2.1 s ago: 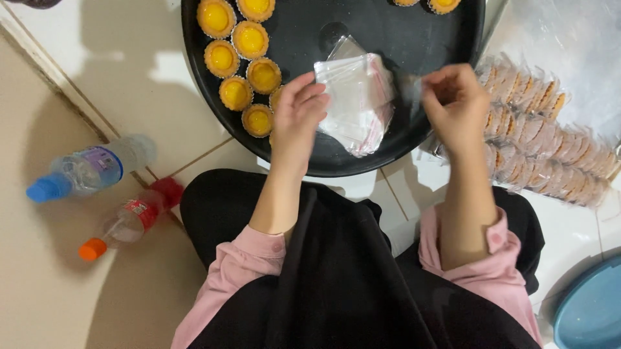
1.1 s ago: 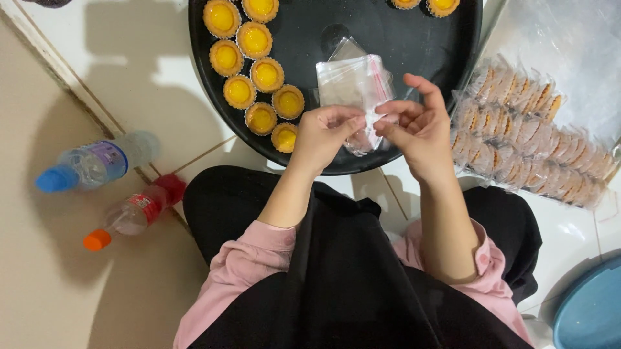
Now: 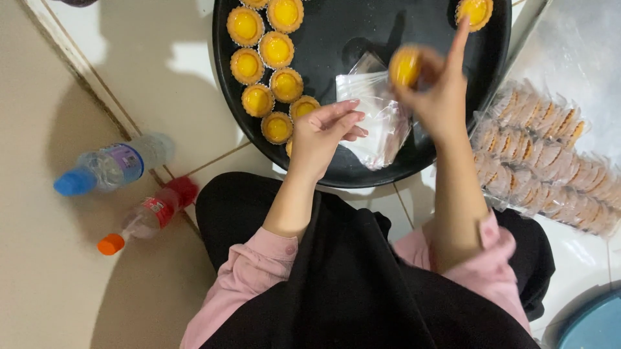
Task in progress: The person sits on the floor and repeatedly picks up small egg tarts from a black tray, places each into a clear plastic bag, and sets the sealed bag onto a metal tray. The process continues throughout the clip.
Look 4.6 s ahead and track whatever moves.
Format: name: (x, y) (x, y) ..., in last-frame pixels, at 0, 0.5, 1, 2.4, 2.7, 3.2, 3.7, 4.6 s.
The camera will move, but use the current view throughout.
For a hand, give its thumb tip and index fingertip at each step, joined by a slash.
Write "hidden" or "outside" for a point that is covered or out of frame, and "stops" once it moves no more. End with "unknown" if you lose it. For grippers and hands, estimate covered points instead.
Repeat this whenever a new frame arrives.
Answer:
yellow egg tart: (406, 68) (389, 154) (385, 164) (589, 136) stops
yellow egg tart: (475, 12) (475, 12) (475, 12) (475, 12) (475, 12) (475, 12) (445, 61) (388, 157)
clear plastic bag: (371, 118) (387, 151) (387, 162) (589, 134) stops
clear plastic bag: hidden hidden hidden (369, 109) (365, 110) (382, 120) (377, 111) (385, 153)
left hand: (357, 115)/(358, 102) (377, 153)/(380, 130) (400, 165)/(403, 124) (318, 100)/(317, 94) (318, 102)/(318, 93) (380, 131)/(369, 107) (365, 121)/(369, 108) (381, 154)/(380, 132)
right hand: (399, 81)/(470, 22) (388, 174)/(451, 105) (442, 144)/(432, 140) (407, 116)/(415, 104) (376, 109)/(378, 109) (404, 132)/(407, 127) unknown

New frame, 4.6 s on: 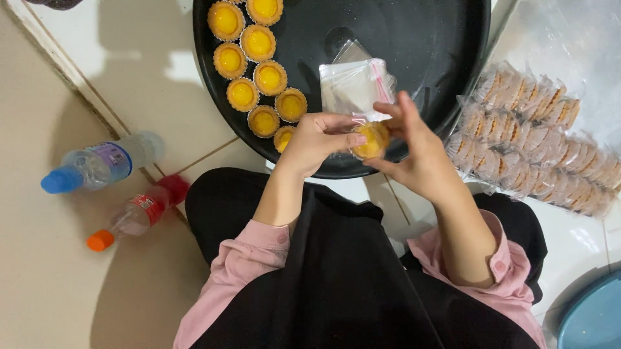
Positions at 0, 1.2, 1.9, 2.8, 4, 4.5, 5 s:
yellow egg tart: (369, 141) (370, 126) (367, 143) (352, 130) (347, 141) (451, 130) (584, 116)
clear plastic bag: (367, 138) (369, 128) (369, 141) (359, 130) (360, 140) (458, 129) (584, 114)
left hand: (364, 139)/(363, 118) (359, 114)/(368, 105) (370, 124)/(384, 114) (347, 106)/(356, 99) (358, 110)/(365, 109) (357, 115)/(360, 109) (312, 96)/(322, 93)
right hand: (368, 161)/(411, 86) (383, 136)/(391, 134) (398, 132)/(408, 124) (429, 120)/(424, 112) (387, 145)/(426, 93) outside (437, 107)/(447, 92)

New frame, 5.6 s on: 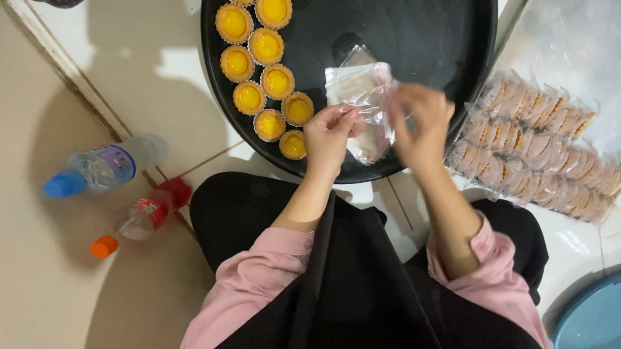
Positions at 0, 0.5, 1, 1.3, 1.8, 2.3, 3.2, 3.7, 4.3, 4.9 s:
yellow egg tart: hidden (433, 4) (388, 144) (376, 146) (358, 144) (427, 140) (593, 131) stops
yellow egg tart: hidden hidden hidden hidden hidden hidden hidden hidden (391, 25) (387, 135)
clear plastic bag: (367, 109) (365, 110) (383, 142) (382, 147) (369, 146) (445, 140) (593, 129) stops
clear plastic bag: hidden hidden hidden hidden hidden hidden (353, 103) (371, 116) (366, 115) (381, 134)
left hand: (357, 111)/(353, 107) (356, 112)/(357, 94) (375, 134)/(378, 115) (382, 146)/(382, 121) (399, 178)/(388, 104) (380, 135)/(370, 112) (319, 98)/(324, 93) (361, 116)/(357, 108) (350, 108)/(354, 98) (381, 131)/(377, 115)
right hand: (395, 101)/(394, 96) (415, 18)/outside (388, 166)/(462, 86) (411, 155)/(445, 99) (440, 155)/(450, 136) outside (373, 97)/(377, 90) (409, 94)/(409, 83) (379, 47)/outside (398, 153)/(424, 97)

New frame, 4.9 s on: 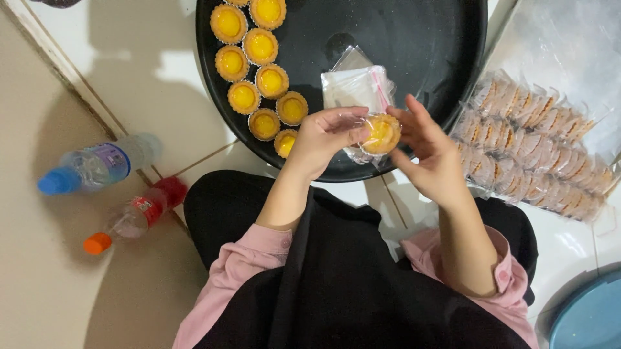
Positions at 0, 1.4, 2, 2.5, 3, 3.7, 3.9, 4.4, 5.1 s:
yellow egg tart: (380, 134) hidden (591, 136) stops
yellow egg tart: hidden hidden hidden hidden hidden outside (369, 47) (369, 136) (364, 153)
clear plastic bag: (375, 134) hidden (591, 134) stops
clear plastic bag: hidden hidden (364, 102) (352, 107) (368, 127) (342, 100) (347, 109) (365, 135) (371, 155)
left hand: (373, 129)/(369, 113) (380, 144)/(377, 118) (328, 102)/(329, 98) (326, 101)/(326, 95) (369, 120)/(366, 113) (315, 98)/(314, 94) (323, 102)/(322, 94) (361, 136)/(355, 114) (388, 177)/(385, 113)
right hand: (390, 151)/(414, 95) outside (430, 126)/(437, 115) (374, 105)/(379, 90) (388, 125)/(387, 118) outside (348, 55)/outside (365, 156)/(402, 86) (406, 172)/(407, 145)

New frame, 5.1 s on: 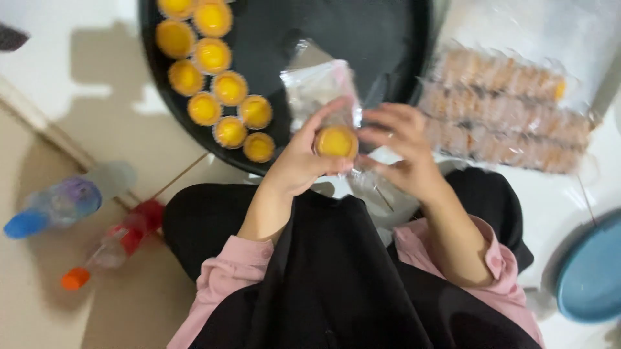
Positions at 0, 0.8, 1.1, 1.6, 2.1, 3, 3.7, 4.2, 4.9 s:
yellow egg tart: (336, 143) (481, 106) (562, 85) (562, 85) (562, 85) (562, 85) (562, 85) (562, 85) hidden
clear plastic bag: (341, 144) (491, 102) (561, 83) (561, 83) (561, 83) (561, 83) (561, 83) (561, 83) hidden
clear plastic bag: hidden hidden (312, 99) (317, 104) (311, 96) (305, 122) (321, 132) (505, 103) hidden
left hand: (350, 165)/(338, 101) (275, 106)/(285, 97) (247, 101)/(255, 92) (307, 104)/(291, 95) (288, 100)/(285, 92) (306, 117)/(300, 102) (327, 144)/(310, 88) (323, 130)/(311, 92) (280, 104)/(278, 93)
right hand: (364, 156)/(360, 129) (579, 90)/(573, 92) (341, 97)/(346, 85) (340, 104)/(344, 98) (327, 56)/(322, 43) (324, 149)/(354, 57) (367, 105)/(357, 106) (503, 95)/(500, 95) (437, 104)/(448, 97)

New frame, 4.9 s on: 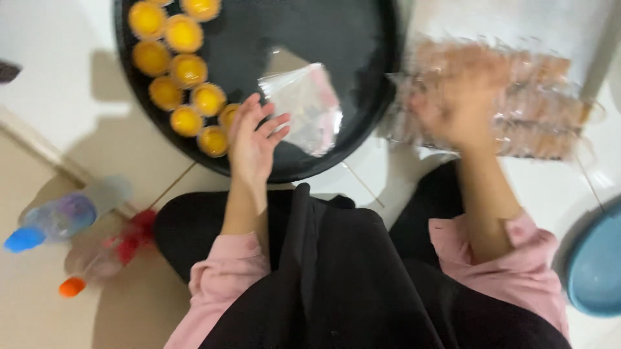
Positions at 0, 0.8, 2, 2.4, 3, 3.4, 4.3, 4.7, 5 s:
yellow egg tart: (231, 117) (231, 117) hidden (300, 112) (294, 141) (303, 120) (297, 140) (298, 129) (298, 140)
clear plastic bag: (303, 105) (300, 118) (228, 127) (263, 122) (281, 133) (285, 126) (295, 142) (296, 132) (297, 140)
left hand: (257, 109)/(257, 98) (296, 114)/(286, 112) (223, 119)/(216, 109) (245, 117)/(242, 102) (281, 136)/(273, 114) (270, 122)/(266, 116) (288, 137)/(284, 121) (292, 136)/(284, 111) (298, 136)/(295, 111)
right hand: (415, 98)/(426, 90) (320, 107)/(336, 72) (252, 139)/(222, 81) (299, 133)/(319, 52) (295, 164)/(321, 80) (305, 140)/(306, 84) (296, 161)/(324, 84) (319, 130)/(319, 112) (313, 126)/(314, 122)

